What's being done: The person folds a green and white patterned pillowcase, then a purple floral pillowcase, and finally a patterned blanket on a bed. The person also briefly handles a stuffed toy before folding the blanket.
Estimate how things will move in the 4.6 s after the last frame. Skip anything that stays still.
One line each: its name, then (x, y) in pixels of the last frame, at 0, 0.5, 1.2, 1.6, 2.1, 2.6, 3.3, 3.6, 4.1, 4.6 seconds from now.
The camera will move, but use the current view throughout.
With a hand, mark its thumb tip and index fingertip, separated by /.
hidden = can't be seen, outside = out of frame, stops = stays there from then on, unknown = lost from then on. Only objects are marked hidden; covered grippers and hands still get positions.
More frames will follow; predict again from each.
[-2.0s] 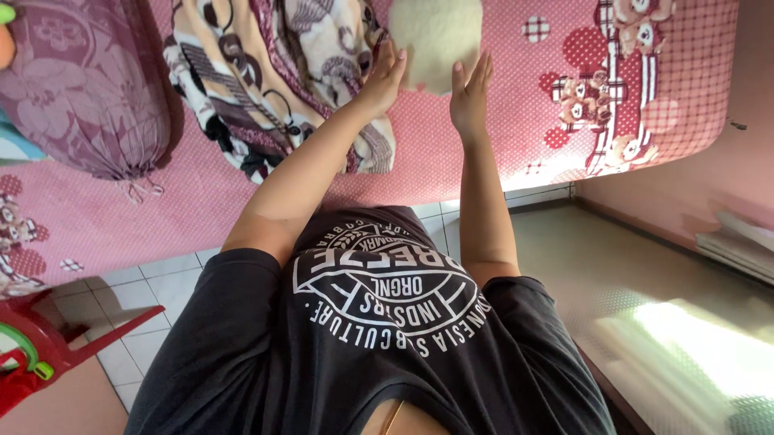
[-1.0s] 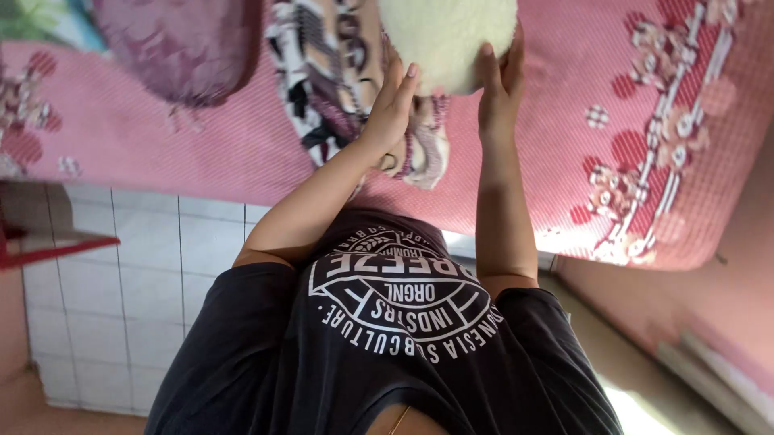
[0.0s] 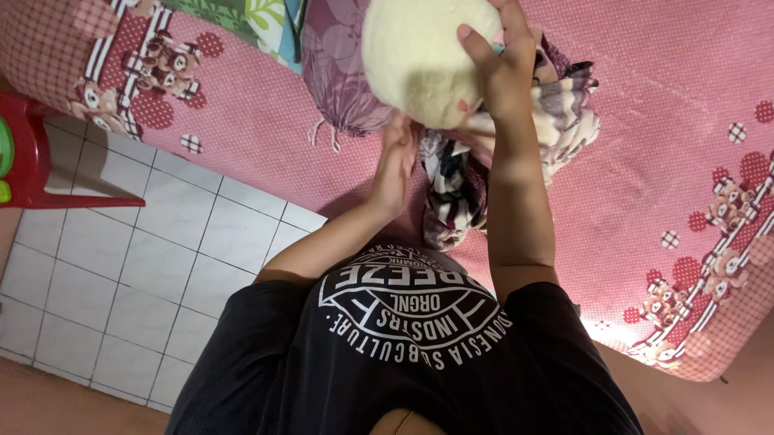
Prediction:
round cream plush toy: (429, 58) (344, 11) (342, 24) (340, 27) (340, 27) (340, 27) (336, 12) (339, 15) outside outside
left hand: (411, 139)/(401, 106) (351, 86)/(313, 55) outside outside outside outside outside (281, 17)/outside outside outside
right hand: (466, 25)/outside outside outside outside outside outside (387, 32)/(414, 4) (359, 66)/(394, 35) outside outside

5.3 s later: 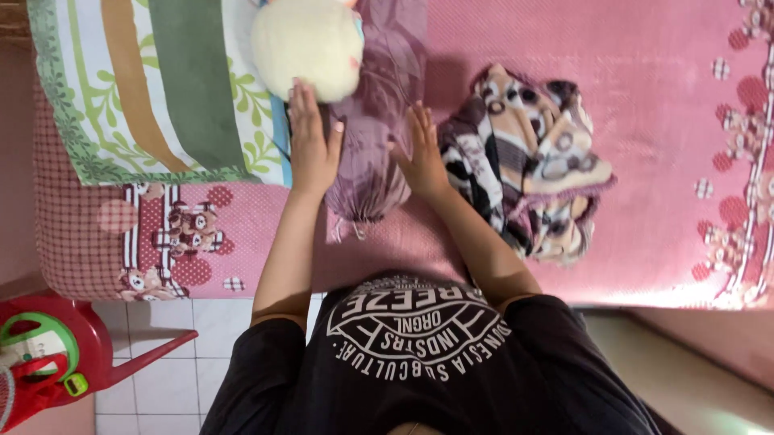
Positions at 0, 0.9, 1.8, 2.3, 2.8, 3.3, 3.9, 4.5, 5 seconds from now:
purple and cream patterned blanket: (528, 160) (528, 160) (528, 160) (528, 160) (528, 160) (528, 160) (502, 183) (503, 192) (481, 232)
left hand: (337, 121)/(306, 85) (475, 301)/(472, 269) (497, 324)/(498, 292) (499, 235)/(502, 197) (503, 205)/(519, 156) (495, 207)/(513, 162) (493, 213)/(466, 163) (483, 221)/(458, 174) (463, 270)/(443, 225)
right hand: (390, 146)/(409, 108) (500, 290)/(512, 274) (515, 330)/(531, 307) (522, 236)/(553, 214) (518, 196)/(561, 169) (515, 205)/(558, 172) (510, 216)/(535, 199) (526, 222)/(551, 203) (495, 279)/(512, 255)

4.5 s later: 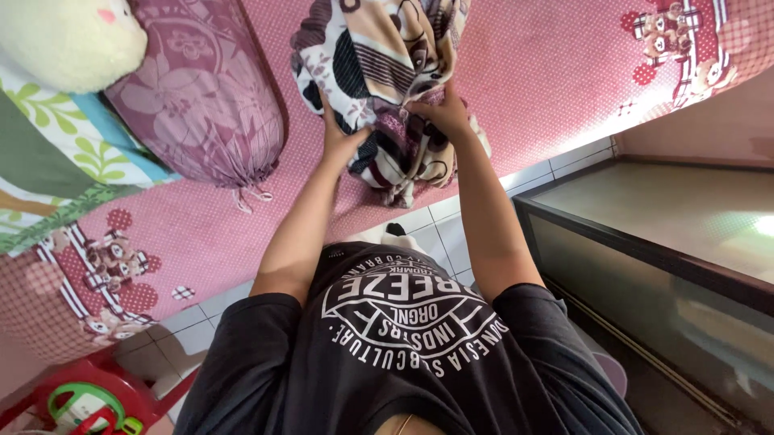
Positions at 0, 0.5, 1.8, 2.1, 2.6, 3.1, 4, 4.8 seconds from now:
purple and cream patterned blanket: (387, 87) (376, 116) (212, 251) (171, 250) (218, 208) (229, 209) (212, 226) (251, 233)
left hand: (371, 127)/(319, 89) (366, 187)/(325, 150) (134, 391)/(58, 405) (79, 388)/outside (142, 330)/(96, 297) (159, 304)/(121, 284) (165, 353)/(149, 338) (183, 383)/(179, 384)
right hand: (408, 107)/(433, 74) (390, 181)/(404, 149) (147, 382)/(141, 352) (95, 363)/(95, 323) (155, 302)/(163, 279) (165, 287)/(174, 262) (178, 322)/(153, 320) (235, 344)/(222, 341)

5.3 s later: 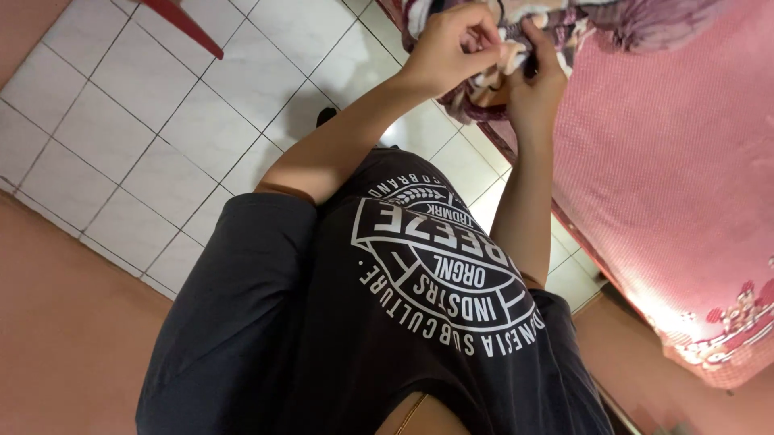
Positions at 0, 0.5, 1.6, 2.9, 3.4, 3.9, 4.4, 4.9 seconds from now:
purple and cream patterned blanket: (502, 51) outside outside (472, 25) (481, 32) (474, 15) (470, 13) (462, 16)
left hand: (504, 48)/(496, 46) (473, 1)/(452, 4) (511, 7)/(520, 1) (478, 20)/(494, 13) outside outside outside outside
right hand: (512, 62)/(525, 19) (480, 5)/outside (471, 70)/(491, 32) (500, 87)/(494, 43) (517, 109)/(528, 70) (487, 63)/(502, 30) (494, 39)/(494, 9) (504, 32)/(505, 19)

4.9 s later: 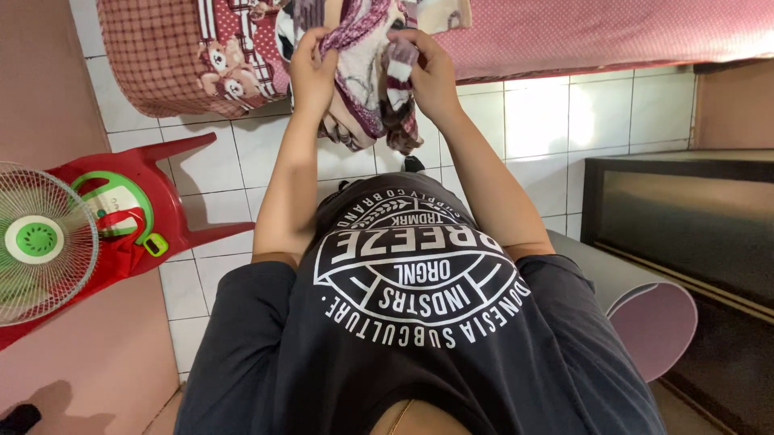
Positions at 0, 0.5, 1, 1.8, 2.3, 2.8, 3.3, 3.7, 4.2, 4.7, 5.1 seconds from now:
purple and cream patterned blanket: (363, 63) (363, 72) (386, 105) (476, 213) (500, 269) (504, 302) (493, 295) (497, 297) (501, 310) (497, 323) (490, 318)
left hand: (331, 50)/(333, 33) (367, 96)/(361, 80) (418, 160)/(424, 142) (474, 212)/(490, 208) (493, 262)/(514, 270) (522, 304)/(548, 283) (546, 284)/(535, 280) (549, 295)/(539, 289) (557, 308)/(547, 301) (548, 317)/(537, 309) (538, 321)/(529, 312)
right hand: (398, 44)/(390, 36) (412, 113)/(394, 69) (434, 137)/(441, 137) (492, 230)/(499, 219) (520, 277)/(518, 254) (551, 302)/(541, 285) (549, 290)/(561, 283) (559, 300)/(562, 298) (561, 317)/(567, 316) (548, 329)/(586, 323) (542, 317)/(552, 315)

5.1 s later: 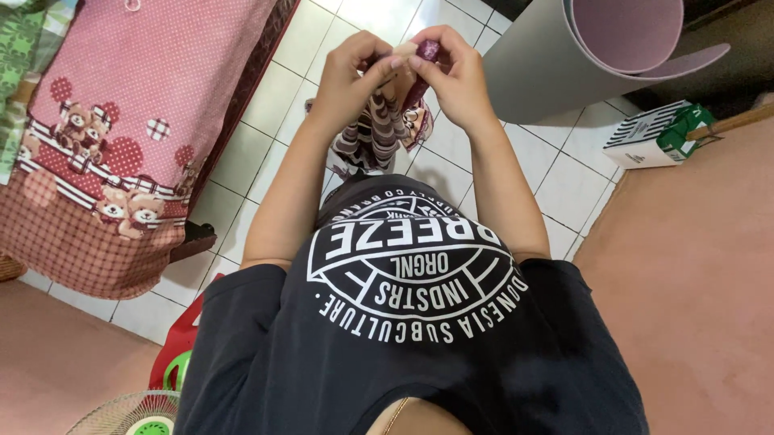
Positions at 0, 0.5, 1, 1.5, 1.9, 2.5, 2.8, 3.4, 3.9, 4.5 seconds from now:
purple and cream patterned blanket: (385, 111) (387, 109) (364, 117) (379, 107) (374, 100) (376, 105) (375, 102) (374, 118) (386, 106) (381, 112)
left hand: (401, 60)/(394, 66) (398, 92)/(399, 95) (375, 74)/(382, 67) (390, 104)/(390, 101) (380, 70)/(379, 69) (377, 110)/(374, 97) (343, 98)/(355, 92) (367, 81)/(375, 69) (352, 92)/(360, 87) (370, 75)/(380, 59)
right hand: (413, 59)/(414, 46) (445, 31)/(453, 22) (395, 80)/(394, 49) (450, 30)/(455, 32) (402, 72)/(405, 33) (409, 52)/(413, 48) (423, 65)/(424, 57) (386, 88)/(377, 78) (417, 63)/(417, 64) (388, 80)/(385, 73)

